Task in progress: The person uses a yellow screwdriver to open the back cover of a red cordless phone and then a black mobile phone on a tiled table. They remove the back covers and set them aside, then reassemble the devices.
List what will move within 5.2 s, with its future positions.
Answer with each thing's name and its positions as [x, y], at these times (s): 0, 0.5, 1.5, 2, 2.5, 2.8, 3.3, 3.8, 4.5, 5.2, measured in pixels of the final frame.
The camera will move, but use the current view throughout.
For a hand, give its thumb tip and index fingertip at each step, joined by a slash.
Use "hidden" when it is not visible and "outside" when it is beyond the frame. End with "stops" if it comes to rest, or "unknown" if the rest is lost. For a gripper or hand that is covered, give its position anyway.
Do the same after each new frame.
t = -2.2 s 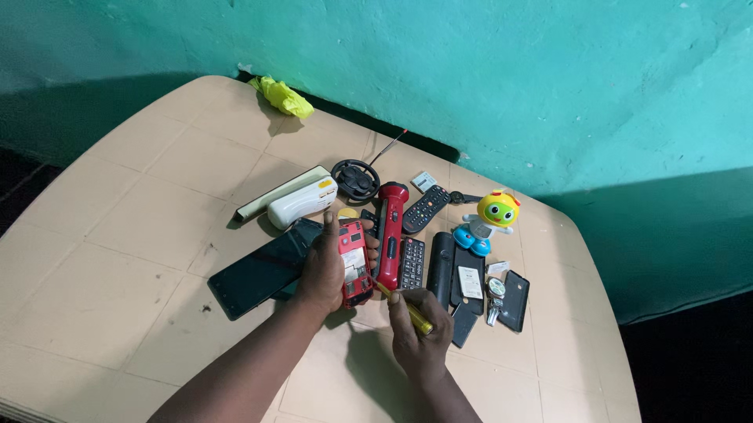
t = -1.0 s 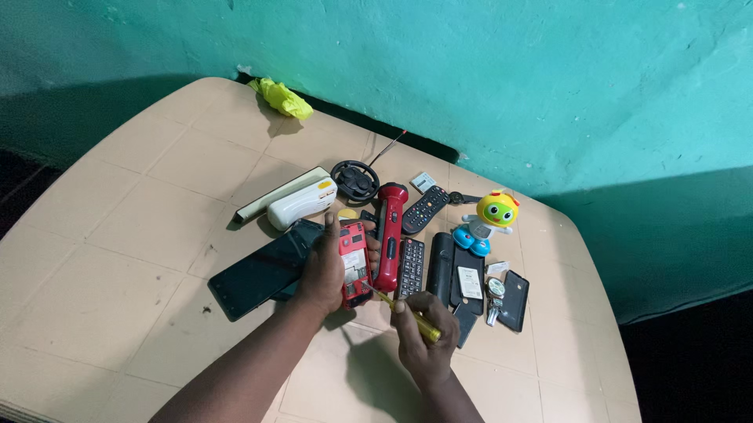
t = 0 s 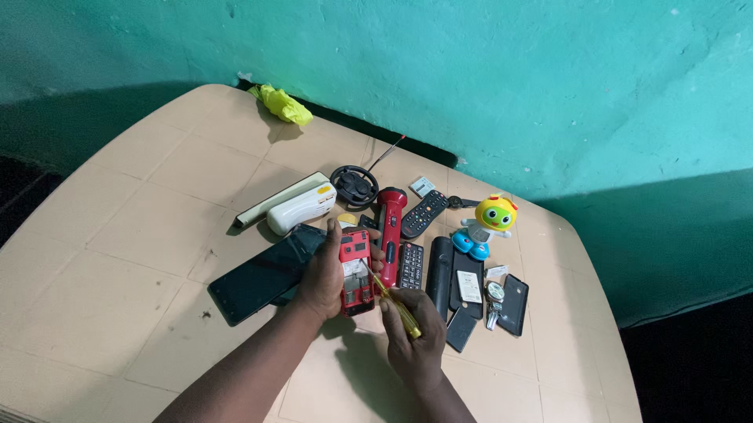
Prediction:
yellow screwdriver: [397, 305] [387, 312] [399, 315] [400, 315] [395, 321] [393, 330] [395, 331] [396, 327] [397, 326] [391, 330]
left hand: [328, 220]/[375, 235] [329, 220]/[376, 236] [328, 219]/[375, 235] [328, 219]/[373, 234] [329, 221]/[372, 235] [330, 221]/[375, 234] [348, 243]/[388, 245] [362, 263]/[392, 255] [340, 237]/[380, 243] [324, 225]/[369, 233]
right hand: [386, 303]/[393, 296] [374, 310]/[383, 300] [389, 305]/[394, 306] [391, 306]/[396, 306] [383, 311]/[388, 312] [385, 320]/[388, 325] [386, 322]/[390, 329] [389, 314]/[390, 323] [389, 314]/[394, 325] [379, 320]/[386, 325]

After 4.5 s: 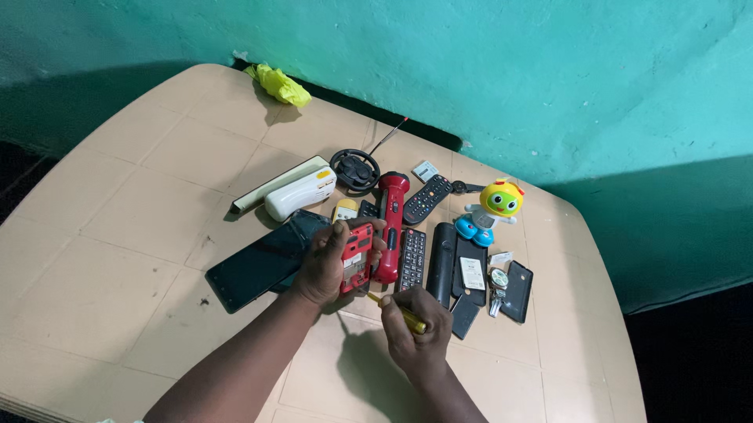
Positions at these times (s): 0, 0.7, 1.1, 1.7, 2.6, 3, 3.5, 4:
red and black keypad phone: [356, 258] [352, 256] [349, 252] [361, 274] [352, 261] [354, 268] [367, 289] [360, 284]
yellow screwdriver: [398, 311] [391, 315] [394, 312] [417, 278] [485, 289] [485, 282] [441, 269] [455, 288]
black phone battery: [464, 316] [464, 316] [464, 316] [464, 316] [460, 316] [471, 307] [417, 274] [400, 263]
left hand: [339, 221]/[380, 227] [323, 209]/[370, 217] [320, 207]/[366, 215] [380, 238]/[382, 233] [333, 203]/[370, 221] [344, 211]/[375, 231] [355, 223]/[398, 267] [344, 217]/[386, 262]
right hand: [389, 299]/[394, 310] [379, 305]/[386, 310] [386, 301]/[393, 307] [411, 275]/[409, 272] [460, 320]/[478, 308] [472, 306]/[479, 305] [421, 286]/[430, 274] [436, 290]/[457, 277]

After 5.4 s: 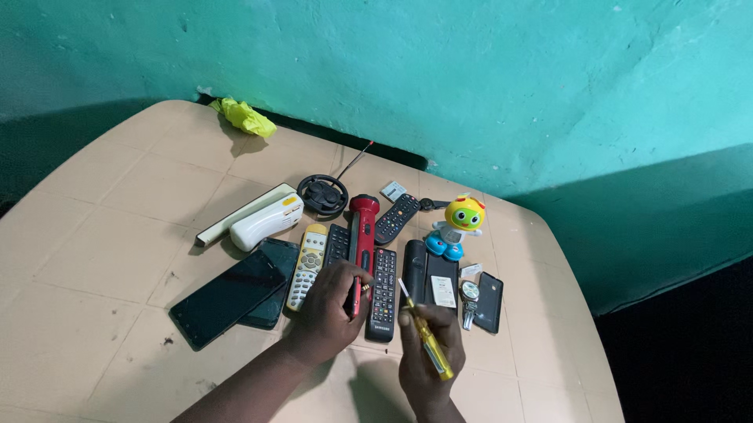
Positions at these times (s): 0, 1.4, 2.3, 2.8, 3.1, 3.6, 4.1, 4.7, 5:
yellow screwdriver: [426, 335] [413, 345] [419, 344] [424, 344] stops
black phone battery: [366, 287] [371, 296] stops
left hand: [366, 297]/[366, 278] [366, 305]/[366, 290] stops
right hand: [407, 319]/[417, 310] [391, 322]/[392, 318] [389, 320]/[393, 315] [392, 317]/[394, 316] [395, 321]/[396, 320] stops

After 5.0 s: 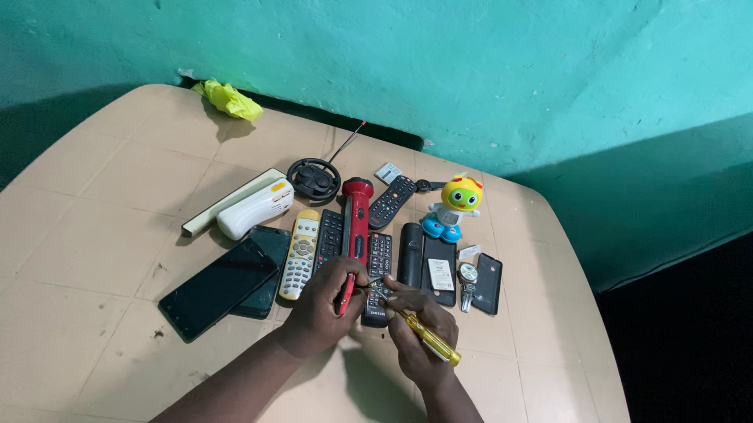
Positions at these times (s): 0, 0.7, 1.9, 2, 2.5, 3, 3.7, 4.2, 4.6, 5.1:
red and black keypad phone: [346, 295] [352, 295] [342, 283] [340, 280] [342, 277] [324, 282] [322, 282] [320, 282] [326, 288] [337, 303]
yellow screwdriver: [425, 333] [425, 330] [425, 330] [432, 319] [400, 318] [417, 317] [422, 308] [429, 324] [429, 338] [428, 318]
black phone battery: [368, 284] [371, 285] [366, 280] [367, 278] [379, 286] [379, 302] [386, 281] [393, 292] [387, 295] [382, 295]
left hand: [365, 298]/[363, 275] [368, 298]/[365, 274] [366, 288]/[361, 272] [366, 289]/[361, 273] [370, 291]/[363, 269] [277, 224]/[335, 238] [266, 223]/[334, 240] [264, 225]/[333, 239] [292, 235]/[351, 247] [361, 269]/[369, 269]
right hand: [390, 310]/[392, 305] [391, 310]/[389, 305] [398, 298]/[402, 291] [404, 290]/[405, 287] [373, 295]/[375, 292] [391, 298]/[391, 289] [391, 294]/[392, 266] [395, 306]/[396, 289] [403, 305]/[402, 303] [401, 295]/[402, 276]

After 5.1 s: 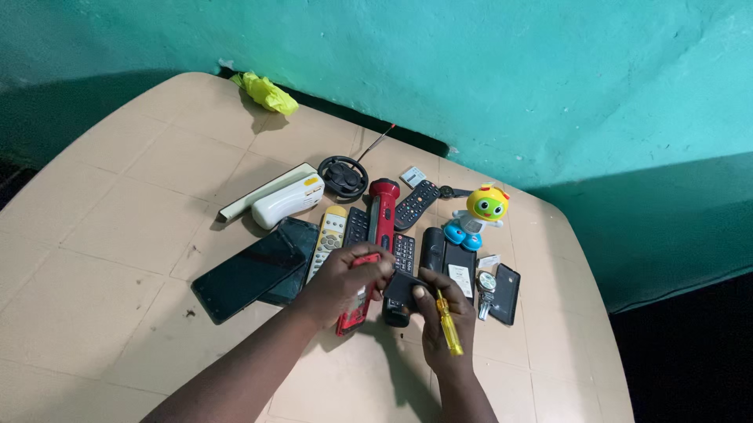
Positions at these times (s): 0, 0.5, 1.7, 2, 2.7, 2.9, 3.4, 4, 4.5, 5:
red and black keypad phone: [359, 294] [364, 296] [365, 294] [361, 292] [371, 290] [383, 287] [392, 286] [395, 283] [406, 276] [410, 272]
yellow screwdriver: [446, 317] [450, 311] [368, 333] [359, 334] [406, 322] [420, 318] [427, 312] [431, 313] [440, 307] [438, 303]
black phone battery: [402, 290] [411, 285] [358, 311] [354, 312] [368, 303] [380, 299] [385, 297] [390, 293] [400, 286] [406, 280]
left hand: [386, 263]/[392, 264] [392, 273]/[392, 271] [363, 241]/[392, 268] [355, 234]/[389, 261] [356, 237]/[392, 257] [376, 252]/[398, 258] [394, 277]/[406, 273] [394, 293]/[410, 263] [395, 296]/[404, 265] [396, 296]/[408, 279]
right hand: [421, 292]/[422, 274] [426, 286]/[425, 270] [344, 327]/[362, 291] [344, 329]/[359, 286] [382, 293]/[375, 291] [396, 291]/[384, 282] [402, 282]/[392, 277] [409, 282]/[402, 269] [416, 275]/[411, 266] [409, 281]/[413, 266]

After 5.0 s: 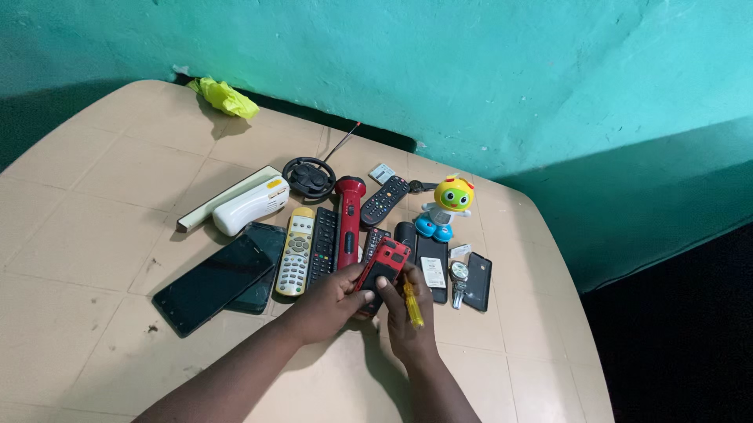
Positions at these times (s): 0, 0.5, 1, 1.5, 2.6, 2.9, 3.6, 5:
red and black keypad phone: [381, 270] [376, 273] [374, 271] [355, 261] [360, 268] [355, 263] [356, 265] [371, 273]
yellow screwdriver: [411, 298] [418, 299] [411, 303] [457, 293] [403, 276] [386, 293] [377, 294] [390, 297]
black phone back cover: [478, 281] [478, 281] [478, 281] [487, 269] [402, 254] [378, 264] [381, 262] hidden
left hand: [369, 295]/[380, 278] [369, 277]/[382, 270] [371, 293]/[381, 257] [357, 266]/[372, 263] [342, 248]/[372, 256] [337, 242]/[367, 251] [335, 243]/[361, 253] [363, 266]/[364, 257]
right hand: [380, 279]/[384, 264] [389, 276]/[384, 262] [380, 282]/[382, 262] [451, 264]/[460, 257] [417, 268]/[420, 262] [400, 278]/[404, 276] [394, 284]/[398, 278] [381, 278]/[388, 273]

